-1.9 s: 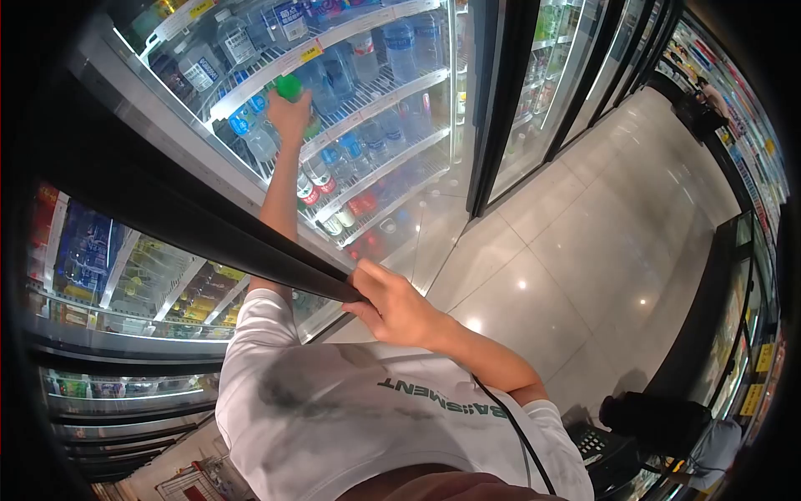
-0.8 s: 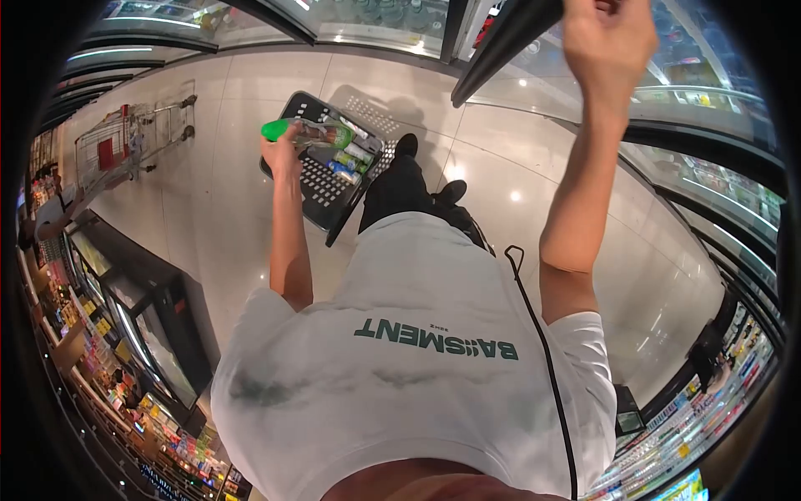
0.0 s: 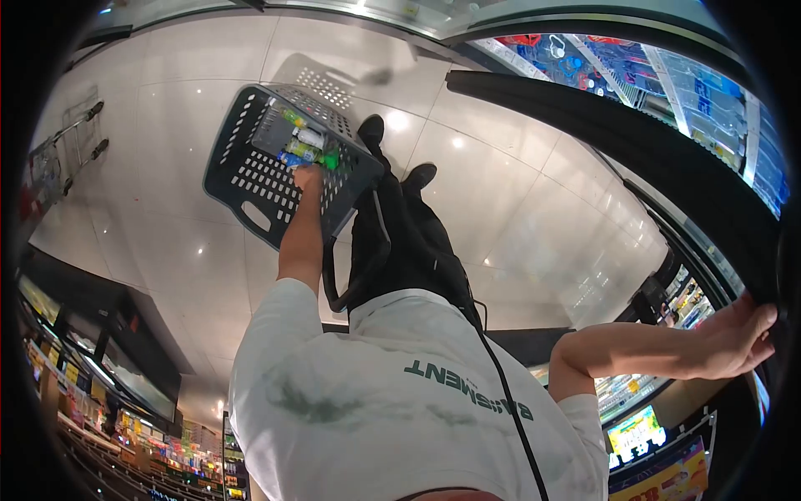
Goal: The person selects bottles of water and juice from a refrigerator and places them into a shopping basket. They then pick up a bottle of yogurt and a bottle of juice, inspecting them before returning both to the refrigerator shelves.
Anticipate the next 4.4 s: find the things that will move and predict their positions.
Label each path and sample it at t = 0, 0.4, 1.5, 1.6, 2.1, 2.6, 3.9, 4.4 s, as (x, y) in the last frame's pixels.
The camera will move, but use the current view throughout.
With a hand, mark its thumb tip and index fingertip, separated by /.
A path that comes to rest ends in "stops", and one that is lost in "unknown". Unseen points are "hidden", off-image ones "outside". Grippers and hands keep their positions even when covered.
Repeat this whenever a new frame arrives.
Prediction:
blue-tinted water bottle with purple cap: hidden hidden hidden hidden hidden hidden (330, 166) (322, 123)
black-framed glass fridge door: (626, 157) (743, 285) (743, 401) (750, 391) hidden (752, 382) (649, 233) (757, 258)
left hand: (312, 162)/(307, 165) (328, 180)/(329, 185) unknown
right hand: (771, 310)/(777, 315) (770, 315)/(763, 320) (644, 439)/(659, 432) (646, 439)/(659, 431) (668, 433)/(678, 426) (667, 433)/(676, 427) (729, 360)/(749, 352) unknown

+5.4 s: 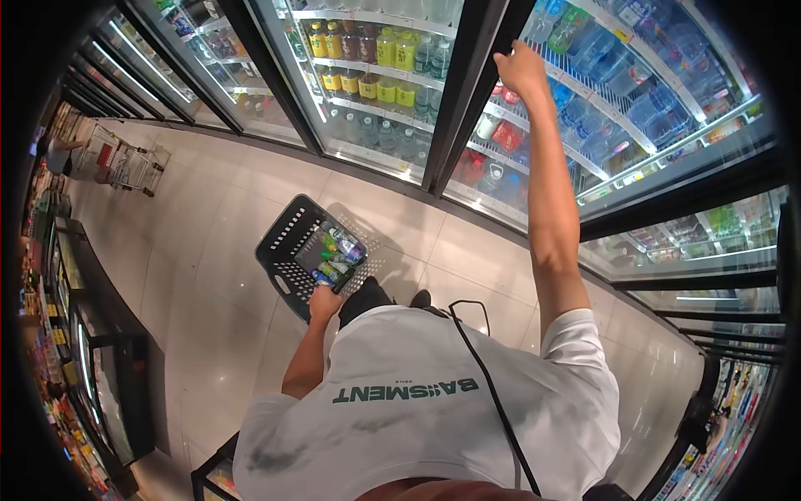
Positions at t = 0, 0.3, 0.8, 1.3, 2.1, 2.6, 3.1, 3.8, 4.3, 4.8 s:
clear bottle with green cap: (330, 269) (330, 269) (297, 279) (293, 281) (359, 308) (387, 307) hidden hidden hidden hidden
dark plastic shopping basket: (313, 257) (306, 256) (294, 261) (290, 260) (368, 289) (399, 298) (378, 283) (363, 250) (299, 225) (299, 225)
black-framed glass fridge door: (582, 125) (582, 99) stops
black-framed glass fridge door: (376, 69) (376, 69) (376, 69) (376, 69) (376, 69) (376, 69) (376, 69) (376, 69) (365, 37) (350, 46)
left hand: (339, 291)/(332, 292) (337, 293)/(331, 292) (338, 300)/(332, 292) (338, 299)/(337, 300) (359, 354)/(362, 347) (351, 306)/(358, 301) (255, 195)/(261, 184) (248, 25)/(237, 15) (248, 27)/(247, 15) (222, 62)/(216, 41)
right hand: (501, 55)/(513, 48) (401, 291)/(358, 279) (247, 301)/(206, 291) (346, 296)/(345, 291) (367, 351)/(375, 348) (355, 304)/(363, 309) (356, 289)/(370, 289) (359, 247)/(370, 250) (280, 172)/(290, 173) (218, 135)/(226, 132)

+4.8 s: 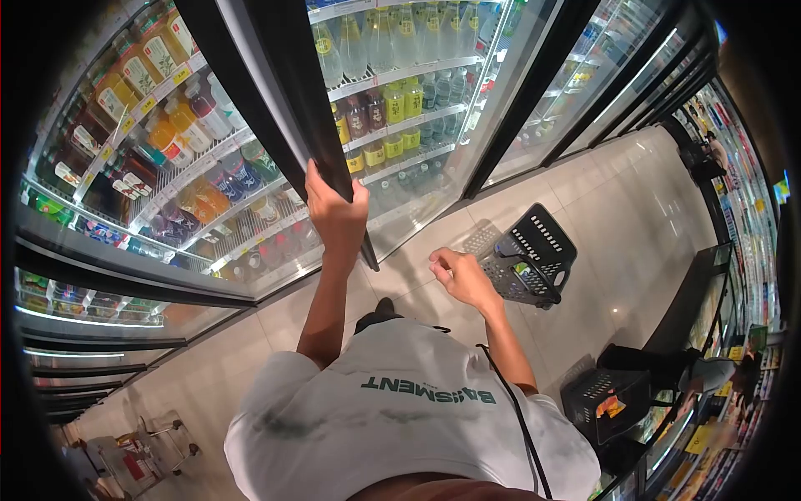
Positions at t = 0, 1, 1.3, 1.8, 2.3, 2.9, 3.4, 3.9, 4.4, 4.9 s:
pale drink bottle with yellow cap: (352, 50) (352, 50) (352, 50) (347, 50) (323, 125) (298, 225) (432, 203) (546, 232) (518, 267) hidden
black-framed glass fridge door: (394, 113) (435, 112) (559, 111) (596, 113) (519, 60) (404, 82) (373, 106) stops
left hand: (355, 184)/(310, 161) (448, 269)/(403, 230) (378, 147)/(365, 131) (342, 22)/(312, 17) (313, 109)/(297, 93) (311, 225)/(299, 198) (443, 207)/(432, 159) (446, 228)/(434, 214) (423, 224)/(406, 217) (342, 135)/(298, 136)
right hand: (434, 267)/(435, 257) (505, 332)/(544, 301) (473, 265)/(523, 240) (443, 251)/(480, 234) (381, 214)/(391, 190) (311, 194)/(315, 172) (440, 188)/(448, 179) (549, 226)/(558, 227) (523, 268)/(524, 273) (531, 218)/(532, 219)

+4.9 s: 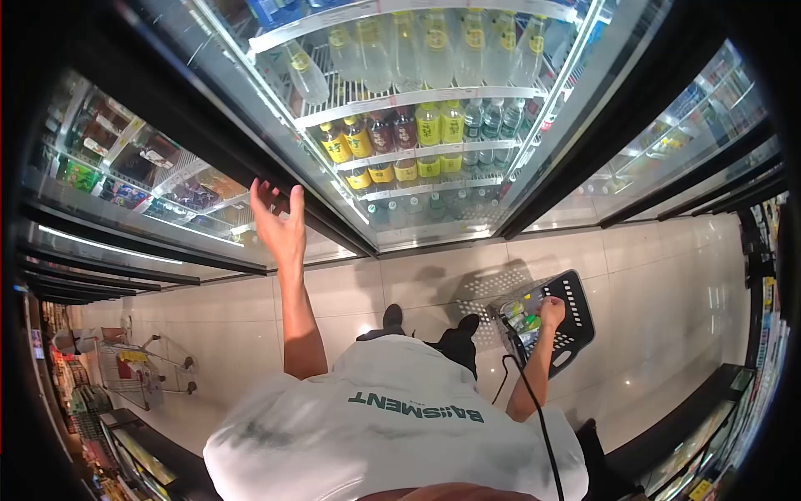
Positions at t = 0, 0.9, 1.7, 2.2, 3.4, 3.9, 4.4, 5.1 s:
blue sports drink bottle: outside outside hidden hidden (197, 195) (293, 277) (416, 295) (559, 329)
black-framed glass fridge door: (407, 113) (438, 100) (438, 106) (441, 111) (417, 112) (410, 146) stops
left hand: (298, 188)/(257, 180) (276, 183)/(250, 162) (296, 276)/(322, 284) outside (163, 234)/(141, 201) (268, 351)/(242, 295) (370, 343)/(376, 301) (325, 354)/(326, 359)
right hand: (547, 297)/(548, 298) (395, 318)/(398, 310) (321, 354)/(327, 349) (311, 336)/(321, 333) (309, 316)/(310, 302) (313, 340)/(314, 320) (378, 314)/(399, 315) (567, 324)/(578, 336)

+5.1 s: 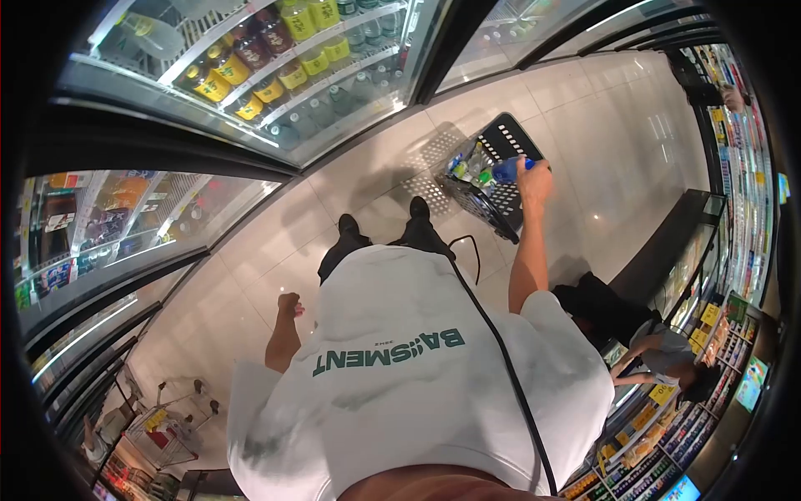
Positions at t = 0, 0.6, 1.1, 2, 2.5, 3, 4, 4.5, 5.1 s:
blue sports drink bottle: (513, 170) (471, 204) (363, 226) stops
dark plastic shopping basket: (493, 175) (493, 175) (493, 175) (478, 190) (456, 199) (387, 242) (368, 265) stops
black-framed glass fridge door: (125, 225) (125, 225) (125, 225) (125, 225) (125, 225) (93, 216) (119, 274) (106, 273) (126, 215)
left hand: (296, 294)/(300, 297) (343, 293)/(335, 292) (351, 305)/(346, 302) (261, 308)/(266, 308) (76, 318)/(73, 335) (58, 328)/(54, 327) (87, 378)/(81, 373) (102, 409)/(93, 365) (117, 388)/(114, 375)
right hand: (521, 156)/(538, 166) (487, 187)/(500, 190) (483, 190)/(486, 196) (468, 214)/(477, 216) (428, 233)/(440, 234) (331, 284)/(345, 285) (288, 320)/(300, 313) (133, 378)/(129, 367) (121, 405)/(116, 398)

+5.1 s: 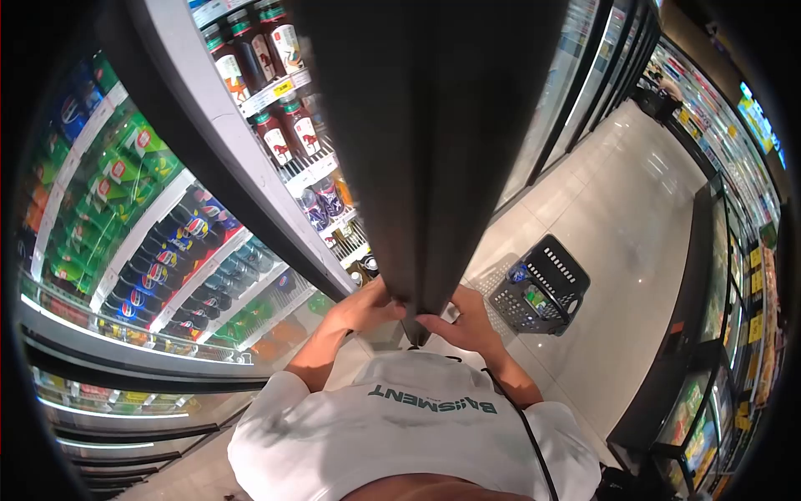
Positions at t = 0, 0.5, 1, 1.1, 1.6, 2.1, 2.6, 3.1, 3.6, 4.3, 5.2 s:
dark tea bottle with white cap: (284, 37) (284, 37) (290, 34) (299, 34) (193, 248) (276, 298) (466, 261) (560, 261) (527, 297) hidden hidden
black-framed glass fridge door: (425, 163) (536, 166) (558, 158) (557, 158) (394, 169) (348, 174) (348, 174) (348, 174) (348, 174) (348, 174) (362, 136)
left hand: (396, 311)/(412, 276) (311, 30)/(258, 31) (306, 28)/(275, 26) (313, 27)/(280, 18) (193, 248)/(148, 223) (294, 319)/(261, 252) (468, 275)/(477, 232) (473, 222)/(462, 201) (461, 250)/(447, 234) (312, 192)/(271, 195) (297, 201)/(256, 183)
right hand: (420, 320)/(424, 298) (457, 328)/(467, 311) (455, 328)/(467, 311) (451, 327)/(462, 308) (398, 310)/(403, 292) (355, 284)/(348, 244) (482, 242)/(484, 241) (568, 261)/(573, 270) (540, 298)/(546, 306) (549, 280)/(550, 282) (524, 301)/(528, 294)

